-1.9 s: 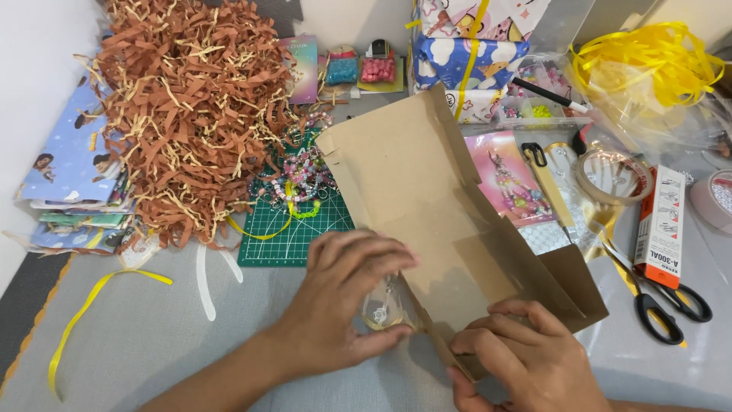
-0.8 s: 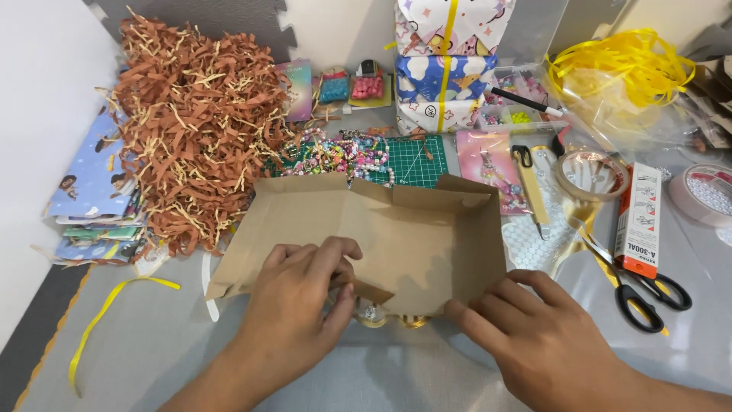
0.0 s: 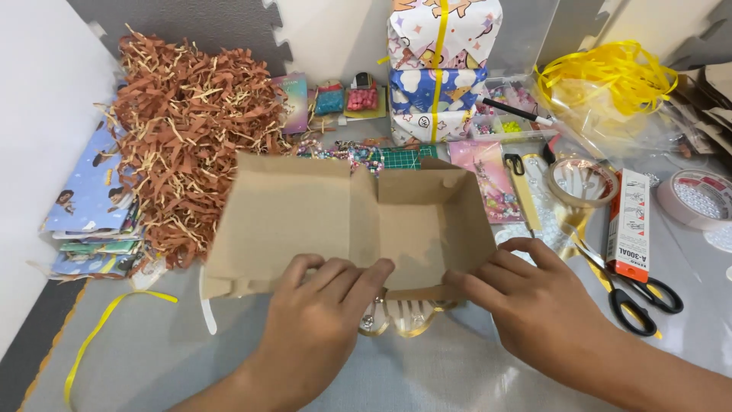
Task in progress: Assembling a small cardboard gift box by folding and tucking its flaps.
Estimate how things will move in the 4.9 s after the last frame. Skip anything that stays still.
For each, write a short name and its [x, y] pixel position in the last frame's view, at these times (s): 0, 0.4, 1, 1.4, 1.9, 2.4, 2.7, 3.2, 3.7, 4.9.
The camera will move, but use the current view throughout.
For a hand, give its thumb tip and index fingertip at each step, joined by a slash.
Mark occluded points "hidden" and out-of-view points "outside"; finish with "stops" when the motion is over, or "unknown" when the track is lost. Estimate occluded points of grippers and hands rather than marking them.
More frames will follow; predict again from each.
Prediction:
brown cardboard gift box: [360, 229] [377, 230] [381, 225] [375, 235] [372, 233] [386, 221] [379, 220] [388, 217] [400, 217] [410, 216]
left hand: [366, 279]/[385, 264] [373, 288]/[399, 278] [427, 293]/[429, 267] [331, 360]/[342, 281] [356, 288]/[357, 287] [371, 279]/[387, 278] [345, 268]/[348, 269] [401, 266]/[407, 271] [426, 281]/[431, 283] [420, 287]/[425, 280]
right hand: [520, 295]/[454, 282] [478, 287]/[445, 274] [432, 289]/[438, 291] [438, 287]/[439, 289] [441, 284]/[440, 287] [444, 285]/[449, 290] [456, 290]/[447, 298] [436, 297]/[431, 288] [442, 290]/[453, 307] [444, 301]/[464, 325]

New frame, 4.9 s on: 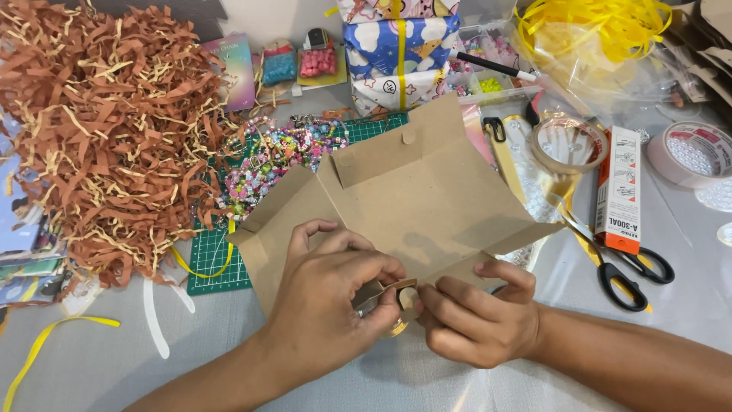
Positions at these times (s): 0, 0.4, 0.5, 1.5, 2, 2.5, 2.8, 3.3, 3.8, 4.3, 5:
left hand: [394, 291]/[399, 284] [394, 293]/[398, 283] [395, 292]/[398, 283] [390, 278]/[397, 251] [392, 285]/[403, 257] [399, 281]/[406, 265] [400, 282]/[407, 262] [404, 294]/[389, 278] [392, 290]/[396, 282] [397, 290]/[395, 278] [409, 281]/[412, 275]
right hand: [422, 307]/[446, 329] [427, 290]/[417, 293] [430, 291]/[414, 290] [414, 287]/[429, 304] [415, 291]/[424, 301] [412, 290]/[419, 287] [421, 281]/[428, 288] [420, 284]/[433, 293] [417, 287]/[418, 268] [416, 283]/[423, 271] [434, 285]/[436, 290]

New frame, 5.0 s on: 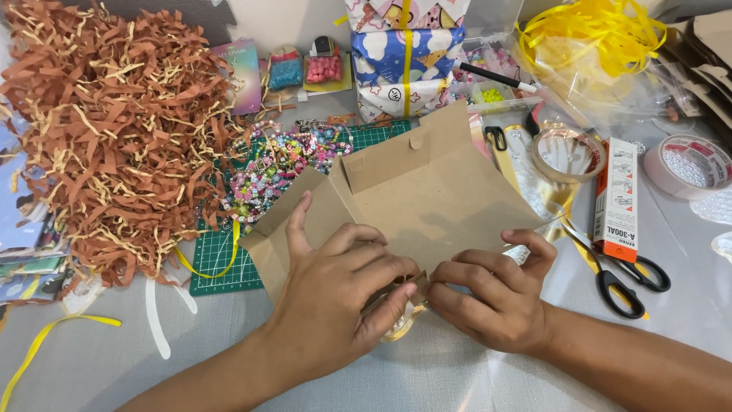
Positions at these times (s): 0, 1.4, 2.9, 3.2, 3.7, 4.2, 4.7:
brown cardboard gift box: [382, 211] [382, 211] [334, 210] [338, 211] [323, 215] [315, 224] [310, 231]
left hand: [412, 282]/[414, 277] [403, 285]/[406, 290] [375, 291]/[370, 271] [399, 270]/[397, 277] [404, 266]/[395, 269] [383, 283]/[403, 276] [390, 301]/[402, 289]
right hand: [436, 287]/[438, 292] [419, 283]/[437, 283] [442, 271]/[466, 239] [445, 257]/[483, 224] [416, 285]/[412, 267] [423, 272]/[419, 273] [422, 291]/[423, 295]

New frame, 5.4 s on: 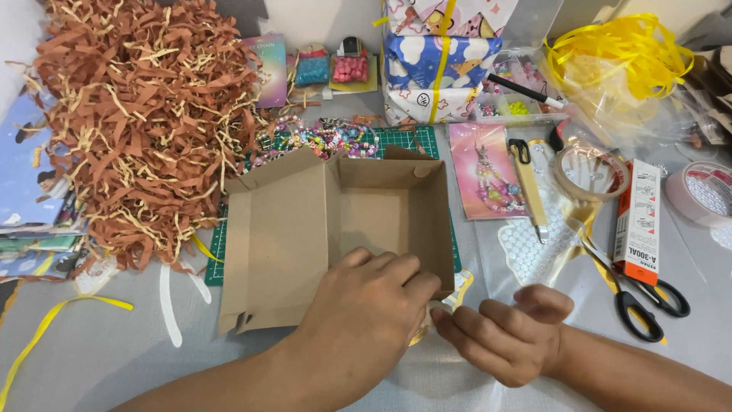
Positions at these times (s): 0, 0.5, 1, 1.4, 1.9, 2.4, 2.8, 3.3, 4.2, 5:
right hand: [461, 325]/[443, 314] [444, 327]/[440, 317] [451, 323]/[460, 336] [440, 319]/[440, 313] [448, 328]/[447, 326] [454, 330]/[446, 323] [449, 326]/[442, 326] [441, 328]/[443, 335] [442, 324]/[451, 333] [448, 330]/[441, 328]

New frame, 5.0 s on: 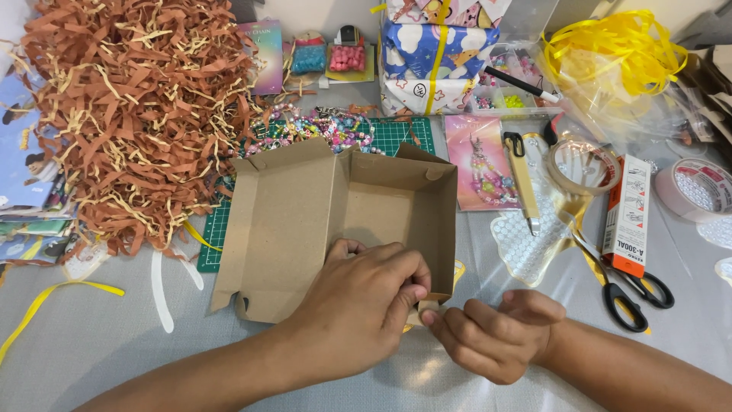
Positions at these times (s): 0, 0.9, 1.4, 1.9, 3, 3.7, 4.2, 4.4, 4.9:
brown cardboard gift box: [337, 227] [333, 233] [334, 235] [335, 234] [331, 229] [332, 228] [332, 227] [331, 227] [401, 232]
left hand: [410, 288]/[416, 297] [415, 286]/[409, 300] [396, 282]/[408, 301] [392, 291]/[408, 301] [419, 287]/[420, 290] [405, 293]/[404, 305] [396, 302]/[410, 303] [413, 295]/[402, 307] [455, 363]/[421, 381]
right hand: [439, 318]/[433, 316] [443, 309]/[445, 287] [440, 306]/[446, 289] [434, 310]/[452, 291] [440, 294]/[450, 303] [425, 310]/[446, 295] [430, 309]/[440, 309] [427, 308]/[442, 305] [563, 200]/[543, 183]

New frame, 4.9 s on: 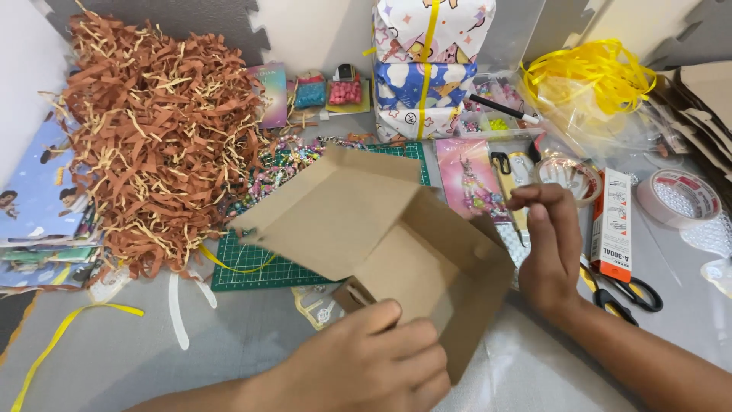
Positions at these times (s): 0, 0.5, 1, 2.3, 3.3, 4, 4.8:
brown cardboard gift box: [391, 243] [395, 232] [373, 225] [375, 232] [394, 235] [394, 230] [397, 227]
left hand: [444, 360]/[415, 380] [320, 251]/[317, 249] [391, 354]/[391, 301] [288, 300]/[272, 292] [409, 328]/[410, 324] [405, 299]/[407, 300] [418, 313]/[416, 298]
right hand: [538, 209]/[520, 195] [478, 230]/[476, 209] [452, 238]/[445, 238] [445, 275]/[439, 278] [420, 331]/[447, 347] [431, 310]/[424, 310] [427, 306]/[434, 305]

